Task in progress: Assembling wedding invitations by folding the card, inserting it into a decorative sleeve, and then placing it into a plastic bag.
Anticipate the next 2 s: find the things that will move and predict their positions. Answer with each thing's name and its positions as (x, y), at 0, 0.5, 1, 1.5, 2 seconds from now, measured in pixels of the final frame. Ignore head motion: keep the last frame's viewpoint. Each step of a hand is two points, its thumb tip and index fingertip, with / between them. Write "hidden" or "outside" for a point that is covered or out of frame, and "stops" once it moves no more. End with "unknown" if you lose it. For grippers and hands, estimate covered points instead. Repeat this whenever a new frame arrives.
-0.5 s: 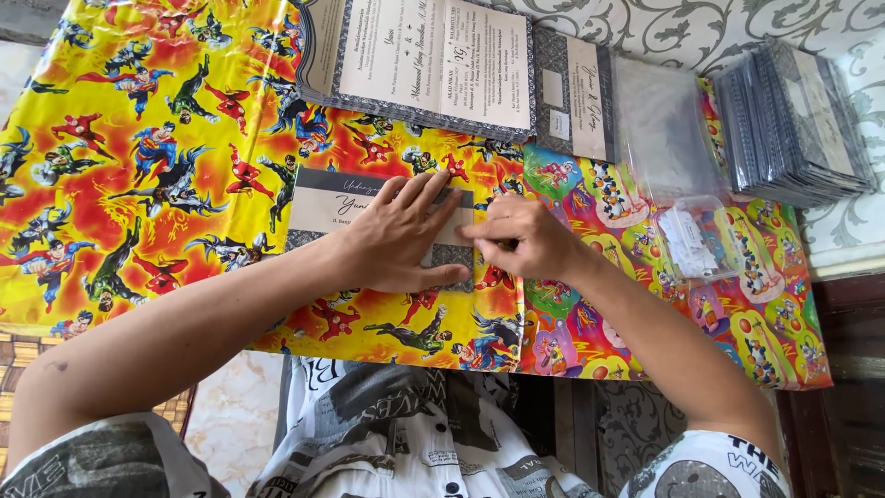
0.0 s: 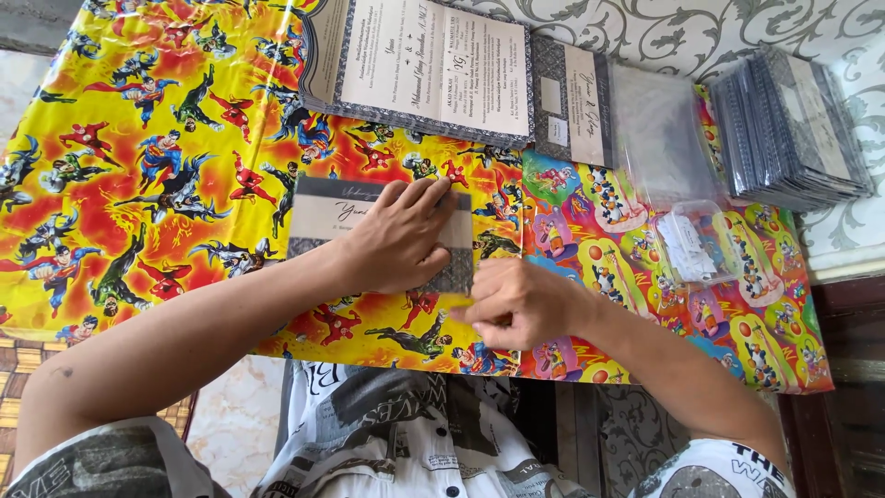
grey and cream invitation in clear plastic bag: (380, 234) (383, 244) (556, 74) (572, 96) (571, 99)
left hand: (438, 249)/(452, 200) (439, 270)/(474, 197) (462, 237)/(482, 179) (452, 235)/(470, 180) (448, 232)/(466, 178)
right hand: (472, 325)/(462, 330) (477, 224)/(477, 181) (617, 132)/(636, 108) (616, 136)/(622, 122) (604, 150)/(606, 139)

